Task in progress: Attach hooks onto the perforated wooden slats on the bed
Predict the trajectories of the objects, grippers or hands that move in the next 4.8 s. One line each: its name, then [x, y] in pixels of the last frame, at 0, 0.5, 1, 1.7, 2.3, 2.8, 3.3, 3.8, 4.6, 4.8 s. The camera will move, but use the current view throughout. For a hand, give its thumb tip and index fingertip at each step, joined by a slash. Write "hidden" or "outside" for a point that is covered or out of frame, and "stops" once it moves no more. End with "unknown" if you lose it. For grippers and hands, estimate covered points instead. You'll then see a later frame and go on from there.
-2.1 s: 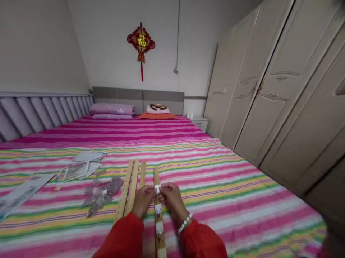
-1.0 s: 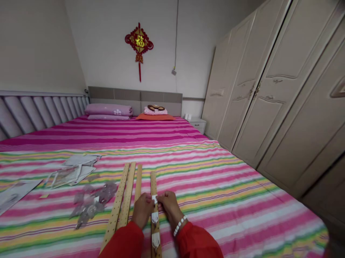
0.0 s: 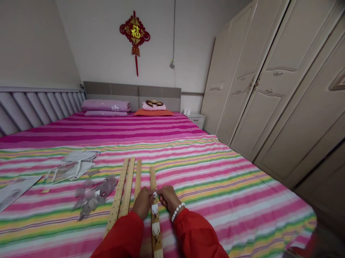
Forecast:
white adhesive hook: hidden hidden hidden hidden hidden hidden hidden [84, 184] [139, 187] [149, 188]
left hand: [154, 194]/[157, 196] [159, 192]/[158, 199] [157, 195]/[157, 200] [152, 197]/[157, 204] [102, 192]/[105, 194] [91, 197]/[98, 189] unknown
right hand: [156, 191]/[161, 193] [157, 189]/[161, 195] [156, 191]/[160, 195] [161, 186]/[158, 197] [163, 192]/[160, 201] [162, 192]/[159, 201] [163, 192]/[160, 201] [162, 193]/[160, 201] [163, 194]/[162, 199] [163, 189]/[162, 192]

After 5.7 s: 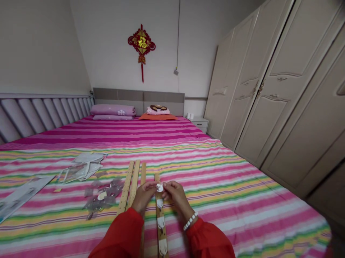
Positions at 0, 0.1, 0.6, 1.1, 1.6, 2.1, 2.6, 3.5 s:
left hand: [160, 187]/[157, 184] [162, 186]/[158, 183] [161, 186]/[158, 185] [159, 189]/[157, 188] [158, 191]/[157, 189] [156, 191]/[159, 189] [158, 192]/[162, 196] [158, 192]/[161, 191]

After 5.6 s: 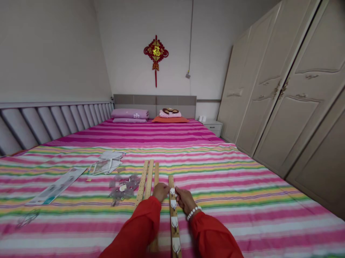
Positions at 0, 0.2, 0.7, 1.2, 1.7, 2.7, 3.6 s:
white adhesive hook: [123, 188] [123, 188] [123, 188] [118, 180] [137, 178] [173, 177] [172, 180]
right hand: [176, 186]/[178, 195] [179, 186]/[178, 193] [178, 187]/[178, 194] [178, 189]/[178, 194] [177, 190]/[179, 194] [175, 176]/[174, 175] [173, 177]/[174, 177]

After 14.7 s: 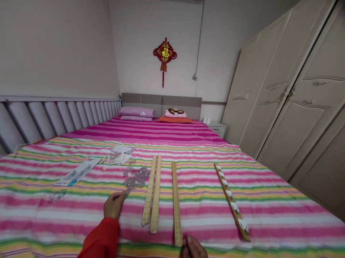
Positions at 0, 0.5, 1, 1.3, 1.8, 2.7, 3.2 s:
clear adhesive hook: [126, 193] [128, 200] [152, 205] [170, 223] [181, 229] [182, 246] [180, 226]
left hand: [126, 191]/[123, 194] [128, 200]/[127, 197] [154, 208]/[150, 212] [173, 228]/[169, 231] [185, 244]/[179, 245] [180, 249]/[175, 250] [179, 224]/[174, 226]

